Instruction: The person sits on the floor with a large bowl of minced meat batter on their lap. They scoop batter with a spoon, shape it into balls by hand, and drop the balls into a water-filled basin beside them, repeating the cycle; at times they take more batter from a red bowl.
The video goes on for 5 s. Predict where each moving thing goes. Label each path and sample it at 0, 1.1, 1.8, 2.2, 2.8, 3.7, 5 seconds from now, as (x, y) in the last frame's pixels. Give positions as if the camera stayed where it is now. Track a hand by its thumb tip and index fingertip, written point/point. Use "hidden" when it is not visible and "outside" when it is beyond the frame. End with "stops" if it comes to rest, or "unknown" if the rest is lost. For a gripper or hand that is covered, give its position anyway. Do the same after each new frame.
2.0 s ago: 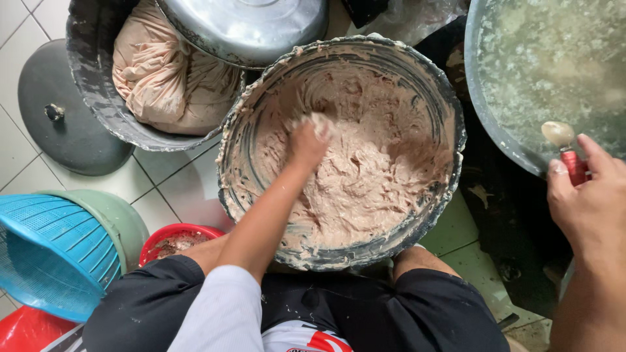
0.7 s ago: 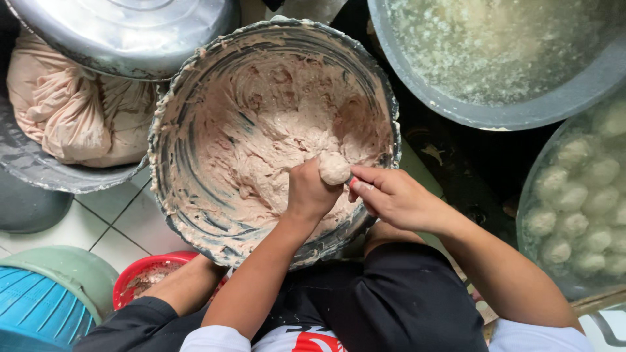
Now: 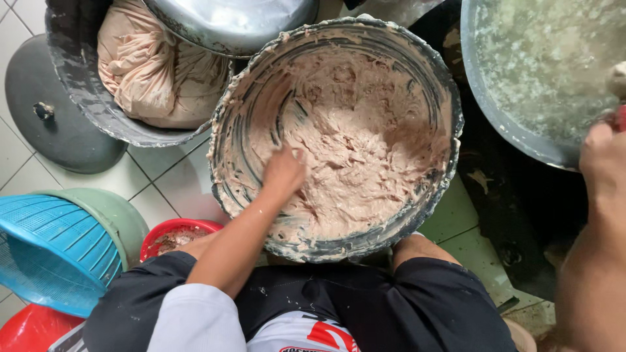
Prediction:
red-handled metal spoon: (620, 106) (497, 155) (408, 184) (553, 100) (502, 131) (530, 112) (410, 176)
batter meatball: hidden (372, 139) (392, 169) (548, 80) hidden hidden hidden
batter meatball: hidden hidden hidden hidden (365, 138) (529, 90) hidden
left hand: (304, 149)/(289, 148) (393, 146)/(384, 140) (397, 174)/(389, 163) (353, 133)/(337, 135) (385, 145)/(376, 142) (370, 151)/(358, 142) (399, 171)/(389, 159)
right hand: (599, 123)/(604, 106) (493, 169)/(501, 153) (417, 189)/(404, 166) (552, 112)/(542, 95) (507, 146)/(508, 135) (521, 121)/(513, 104) (414, 181)/(396, 170)

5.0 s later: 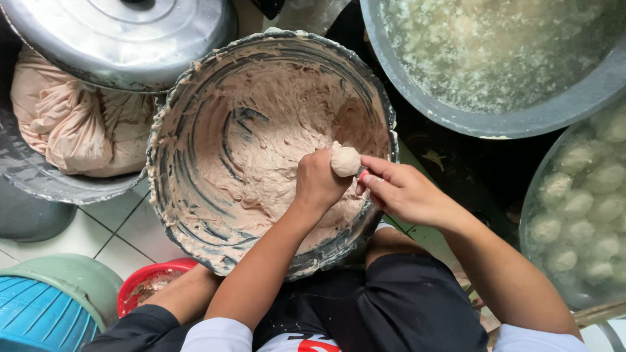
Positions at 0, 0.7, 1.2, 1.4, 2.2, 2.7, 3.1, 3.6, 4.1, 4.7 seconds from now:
red-handled metal spoon: (360, 173) (519, 63) (409, 131) (386, 146) (478, 79) (475, 108) (405, 137) (361, 173) (483, 71) (458, 107)
batter meatball: hidden hidden hidden hidden hidden (324, 147) (326, 148) (346, 161) hidden hidden
left hand: (353, 167)/(341, 157) (354, 144)/(334, 133) (355, 152)/(345, 140) (359, 154)/(348, 145) (344, 141)/(328, 140) (333, 144)/(323, 144) (338, 153)/(336, 148) (356, 166)/(346, 157) (323, 125)/(309, 129) (349, 129)/(337, 138)
right hand: (364, 177)/(346, 170) (504, 80)/(522, 45) (412, 143)/(413, 139) (392, 158)/(388, 139) (477, 92)/(491, 53) (469, 122)/(484, 98) (409, 149)/(414, 140) (366, 178)/(349, 158) (482, 86)/(497, 46) (449, 121)/(459, 102)

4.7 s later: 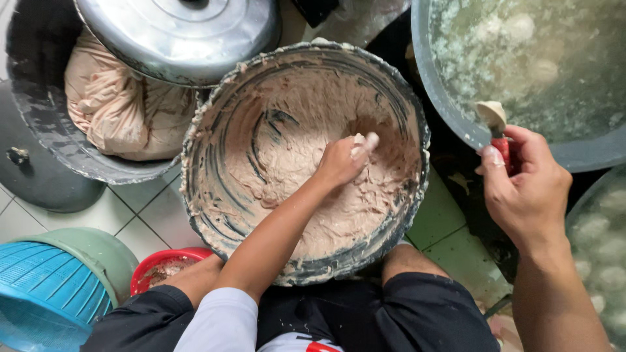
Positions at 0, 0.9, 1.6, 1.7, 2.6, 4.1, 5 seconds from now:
red-handled metal spoon: (497, 133) (404, 166) (523, 86) (500, 97) (376, 135) (398, 157) (395, 163)
left hand: (378, 142)/(365, 149) (342, 133)/(317, 116) (350, 181)/(325, 143) (342, 177)/(320, 136) (148, 319)/(115, 323) (177, 257)/(157, 265) (165, 265)/(160, 259)
right hand: (486, 147)/(498, 128) (409, 171)/(395, 148) (510, 105)/(533, 63) (490, 112)/(507, 71) (379, 136)/(366, 114) (402, 153)/(406, 133) (401, 163)/(406, 141)

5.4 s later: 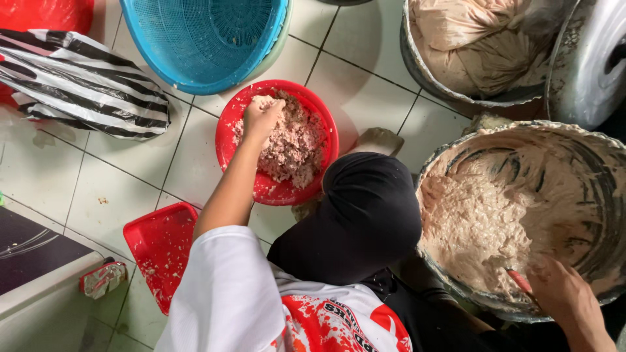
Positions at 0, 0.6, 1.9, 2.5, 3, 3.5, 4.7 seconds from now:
handful of coarse minced meat: (268, 102) outside (512, 212) (504, 207) (489, 199) (500, 209) (493, 203)
left hand: (285, 97)/(279, 98) (604, 215)/outside (519, 230)/(523, 222) (512, 224)/(515, 215) (496, 212)/(500, 199) (503, 222)/(506, 216) (496, 212)/(502, 207)
right hand: (529, 272)/(534, 260) (601, 256)/outside (517, 249)/(530, 241) (529, 247)/(543, 246) (549, 247)/(566, 231) (516, 239)/(526, 235) (508, 230)/(520, 216)

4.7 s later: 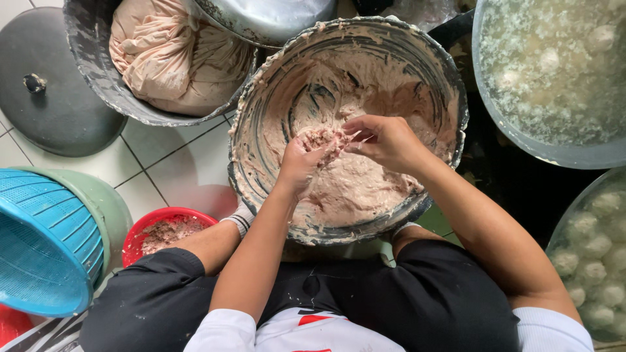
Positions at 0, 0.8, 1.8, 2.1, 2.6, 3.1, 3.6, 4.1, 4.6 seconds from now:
handful of coarse minced meat: (321, 142) (320, 139) (328, 123) (318, 128) (326, 134) (314, 136) (325, 134) (332, 141) (334, 142)
left hand: (332, 142)/(335, 133) (335, 140)/(335, 131) (314, 126)/(329, 111) (308, 122)/(320, 113) (335, 126)/(345, 122) (322, 125)/(328, 124) (343, 137)/(346, 130) (327, 133)/(343, 129) (338, 135)/(345, 135)
right hand: (349, 148)/(346, 128) (352, 143)/(349, 123) (337, 140)/(335, 125) (349, 134)/(350, 124) (346, 130)/(342, 116) (396, 139)/(395, 131) (354, 146)/(349, 130) (357, 161)/(353, 133) (352, 145)/(351, 131)

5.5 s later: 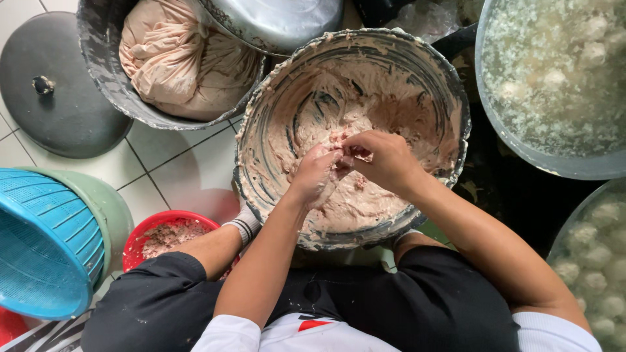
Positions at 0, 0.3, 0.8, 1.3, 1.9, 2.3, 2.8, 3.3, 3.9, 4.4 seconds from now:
red-handled metal spoon: hidden hidden hidden (409, 165) (339, 160) (351, 147) (401, 131) (535, 131) (407, 184) (443, 168)
batter meatball: hidden hidden hidden hidden hidden hidden hidden hidden (363, 195) (429, 159)
left hand: (340, 150)/(349, 148) (334, 147)/(340, 148) (327, 158)/(328, 154) (319, 149)/(298, 146) (350, 198)/(321, 192) (348, 204)/(335, 203) (368, 220)/(359, 207) (368, 199)/(362, 201) (383, 195)/(368, 189) (363, 211)/(347, 200)
right hand: (348, 160)/(346, 146) (359, 154)/(358, 146) (362, 169)/(358, 157) (409, 176)/(408, 172) (348, 164)/(348, 160) (352, 166)/(358, 159) (393, 148)/(399, 136) (530, 133)/(540, 136) (412, 196)/(406, 186) (444, 177)/(432, 175)

